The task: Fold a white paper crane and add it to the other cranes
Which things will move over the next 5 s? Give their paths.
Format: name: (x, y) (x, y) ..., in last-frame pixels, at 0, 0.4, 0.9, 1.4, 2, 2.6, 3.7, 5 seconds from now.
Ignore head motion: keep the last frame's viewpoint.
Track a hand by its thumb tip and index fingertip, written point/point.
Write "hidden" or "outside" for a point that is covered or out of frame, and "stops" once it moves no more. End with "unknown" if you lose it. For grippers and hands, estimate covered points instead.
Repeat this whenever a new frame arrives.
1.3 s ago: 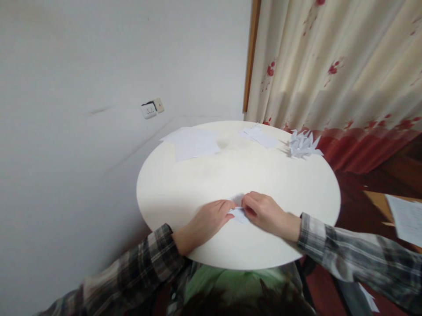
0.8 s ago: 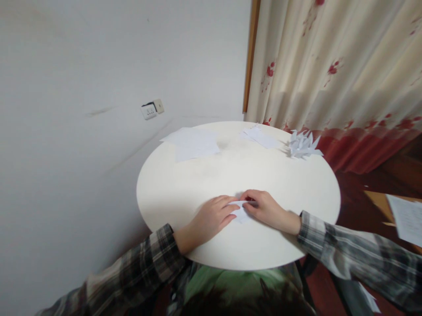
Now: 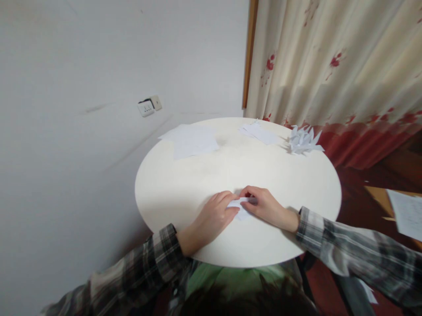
partly folded white paper: (241, 207) (240, 208) (244, 207) (254, 201) (259, 203) (257, 208) (253, 188) (253, 200)
left hand: (237, 210)/(239, 211) (240, 211)/(240, 212) (240, 220)/(244, 216) (244, 224)/(247, 205) (235, 227)/(236, 203) (241, 214)/(234, 207) (250, 188)/(255, 187) (253, 210)/(255, 205)
right hand: (243, 203)/(240, 200) (244, 204)/(239, 204) (257, 232)/(242, 221) (269, 272)/(254, 216) (290, 283)/(269, 219) (303, 255)/(287, 218) (267, 182)/(262, 180) (263, 213)/(253, 204)

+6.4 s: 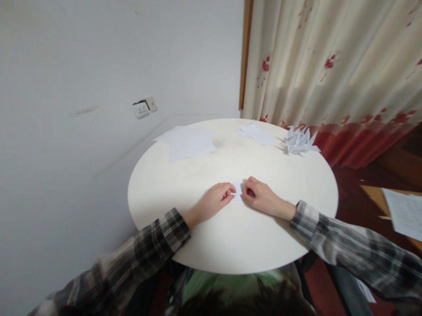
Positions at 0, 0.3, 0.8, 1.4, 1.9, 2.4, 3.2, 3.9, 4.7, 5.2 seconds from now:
partly folded white paper: (237, 190) (238, 190) (237, 190) (240, 195) (237, 192) (235, 193) (231, 192) (233, 192) (232, 190) (239, 200)
left hand: (233, 196)/(235, 194) (233, 195)/(237, 195) (232, 198)/(241, 199) (231, 202)/(239, 201) (229, 200)/(237, 200) (230, 197)/(231, 194) (227, 197)/(225, 189) (225, 202)/(238, 197) (226, 209)/(238, 202) (229, 204)/(234, 198)
right hand: (243, 195)/(245, 197) (242, 194)/(245, 197) (242, 195)/(244, 194) (247, 207)/(248, 198) (241, 191)/(242, 191) (243, 197)/(238, 198) (244, 197)/(237, 200) (245, 198)/(238, 200) (244, 198)/(237, 199) (248, 202)/(239, 200)

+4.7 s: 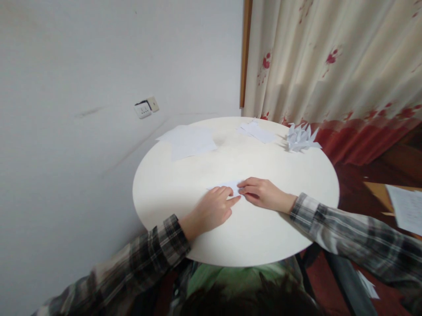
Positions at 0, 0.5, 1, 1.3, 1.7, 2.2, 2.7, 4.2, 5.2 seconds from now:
partly folded white paper: (234, 188) (241, 197) (240, 204) (243, 201) (243, 201) (244, 200) (245, 198) (246, 203) (244, 197)
left hand: (228, 206)/(240, 199) (232, 201)/(237, 195) (236, 204)/(242, 202) (238, 207)/(244, 201) (239, 208)/(245, 206) (241, 210)/(244, 204) (238, 207)/(246, 202) (238, 218)/(249, 210) (235, 213)/(245, 206)
right hand: (246, 195)/(239, 196) (250, 199)/(241, 197) (251, 204)/(244, 202) (254, 209)/(246, 207) (246, 199)/(248, 201) (247, 196)/(250, 199) (250, 197)/(251, 199) (253, 210)/(252, 203) (250, 198)/(251, 192)

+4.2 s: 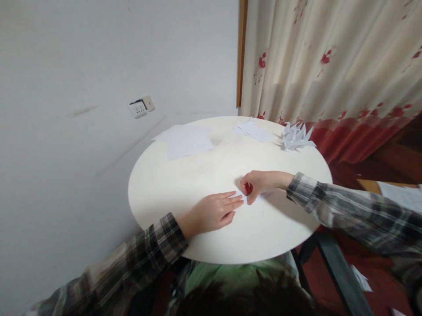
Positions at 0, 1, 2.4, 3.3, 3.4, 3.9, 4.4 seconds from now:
partly folded white paper: (242, 197) (240, 191) (233, 192) (241, 195) (241, 195) (236, 193) (232, 199)
left hand: (233, 213)/(245, 205) (230, 208)/(241, 201) (232, 196)/(229, 190) (233, 206)/(240, 203) (233, 206)/(241, 202) (230, 203)/(239, 198) (227, 206)/(229, 200)
right hand: (249, 205)/(248, 198) (246, 192)/(247, 186) (249, 204)/(237, 196) (246, 188)/(241, 191) (242, 187)/(242, 191) (236, 190)/(236, 189) (238, 201)/(234, 193)

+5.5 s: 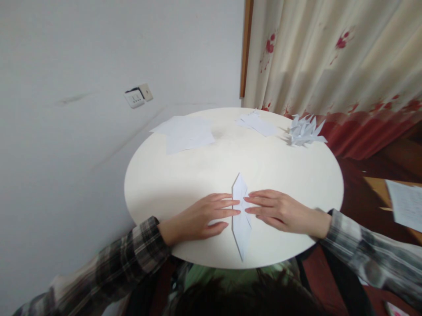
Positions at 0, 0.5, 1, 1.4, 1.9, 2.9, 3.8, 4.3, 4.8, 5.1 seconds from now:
partly folded white paper: (241, 213) (241, 213) (240, 213) (239, 212) (239, 211) (240, 212) (246, 212) (246, 210) stops
left hand: (226, 225)/(242, 215) (228, 223)/(243, 217) (234, 209)/(238, 202) (234, 208)/(233, 212) (233, 207)/(231, 213) (236, 208)/(233, 212) (231, 212)/(248, 205) (231, 217)/(246, 209) (230, 227)/(244, 220) (228, 233)/(244, 226)
right hand: (262, 219)/(247, 213) (262, 218)/(246, 213) (261, 218)/(246, 213) (260, 217)/(244, 212) (260, 217)/(244, 211) (261, 217)/(246, 211) (258, 230)/(247, 207) (258, 226)/(247, 204) (260, 223)/(248, 203) (260, 221)/(248, 202)

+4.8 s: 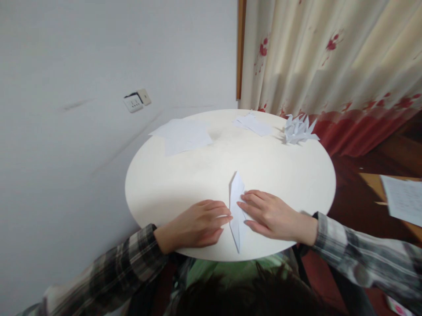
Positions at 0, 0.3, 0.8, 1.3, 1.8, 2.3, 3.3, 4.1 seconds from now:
partly folded white paper: (237, 211) (236, 210) (237, 213) (237, 216) (237, 217) (227, 217) (233, 214) (233, 207)
left hand: (220, 229)/(234, 223) (219, 234)/(233, 228) (226, 219)/(235, 207) (225, 209)/(234, 207) (224, 206)/(233, 207) (228, 211)/(233, 208) (228, 216)/(235, 212) (225, 248)/(236, 214)
right hand: (248, 225)/(237, 206) (248, 223)/(238, 205) (248, 227)/(237, 207) (249, 232)/(239, 212) (249, 233)/(239, 212) (240, 215)/(238, 217) (238, 211)/(238, 212) (244, 229)/(234, 218)

